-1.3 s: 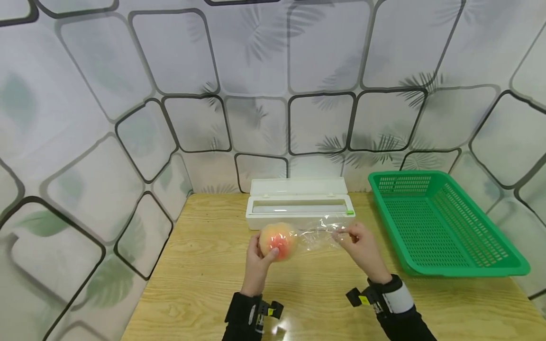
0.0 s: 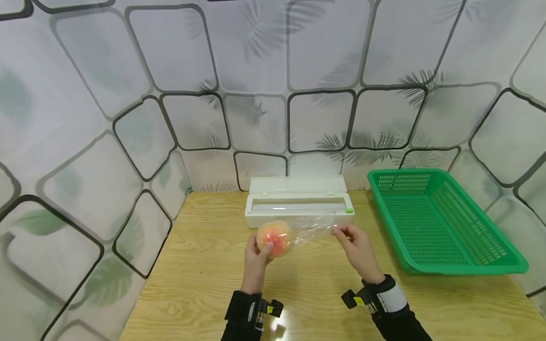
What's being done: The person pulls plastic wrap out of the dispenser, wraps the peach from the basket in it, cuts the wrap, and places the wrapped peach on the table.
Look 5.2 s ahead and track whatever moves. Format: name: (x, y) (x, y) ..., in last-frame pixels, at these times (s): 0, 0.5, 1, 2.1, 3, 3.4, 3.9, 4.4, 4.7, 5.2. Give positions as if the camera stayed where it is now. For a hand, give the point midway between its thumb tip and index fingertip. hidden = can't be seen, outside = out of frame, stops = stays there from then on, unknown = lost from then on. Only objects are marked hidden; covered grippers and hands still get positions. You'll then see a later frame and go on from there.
yellow-pink peach: (275, 239) (273, 239) (276, 244) (300, 250) (302, 246) (304, 245) (302, 244) (306, 248) (309, 251) (314, 247)
clear plastic wrap sheet: (306, 230) (308, 233) (308, 240) (311, 249) (307, 244) (307, 243) (304, 243) (306, 246) (310, 249) (314, 245)
left hand: (270, 236) (268, 236) (271, 239) (295, 246) (300, 242) (300, 242) (301, 243) (303, 246) (306, 249) (306, 243)
right hand: (334, 230) (339, 222) (330, 236) (314, 240) (311, 237) (312, 237) (309, 237) (307, 237) (308, 242) (315, 240)

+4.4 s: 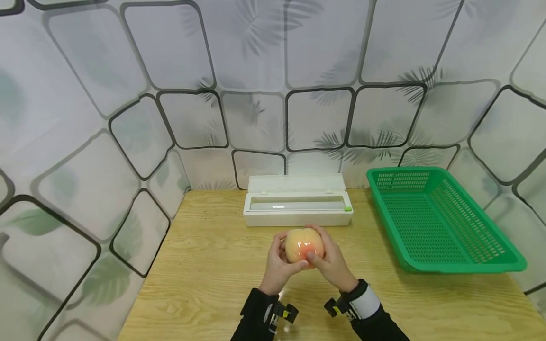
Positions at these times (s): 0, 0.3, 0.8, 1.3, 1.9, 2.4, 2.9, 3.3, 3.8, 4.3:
yellow-pink peach: (304, 247) (307, 250) (313, 246) (314, 248) (305, 253) (290, 240) (290, 238) (289, 239) (292, 242) (300, 250)
clear plastic wrap sheet: (305, 245) (308, 248) (313, 244) (314, 246) (305, 251) (291, 239) (291, 237) (290, 238) (293, 241) (301, 249)
left hand: (302, 245) (305, 248) (304, 242) (309, 242) (305, 250) (289, 238) (291, 238) (289, 241) (291, 245) (299, 252)
right hand: (305, 236) (306, 241) (313, 239) (315, 243) (311, 237) (313, 233) (300, 236) (295, 234) (297, 237) (301, 247)

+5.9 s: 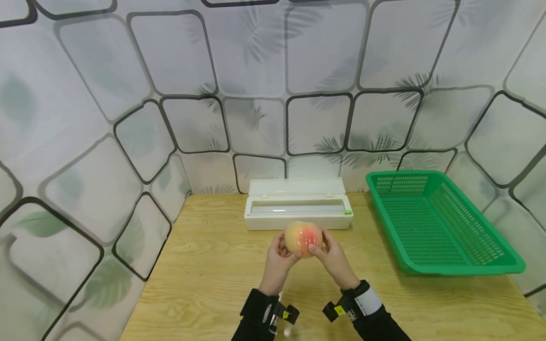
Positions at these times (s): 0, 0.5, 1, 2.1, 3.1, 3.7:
yellow-pink peach: (303, 239) (302, 241) (304, 249) (305, 251) (304, 248) hidden
clear plastic wrap sheet: (303, 238) (302, 240) (304, 248) (305, 250) (304, 247) hidden
right hand: (310, 234) (307, 239) (304, 249) (308, 243) (314, 243) unknown

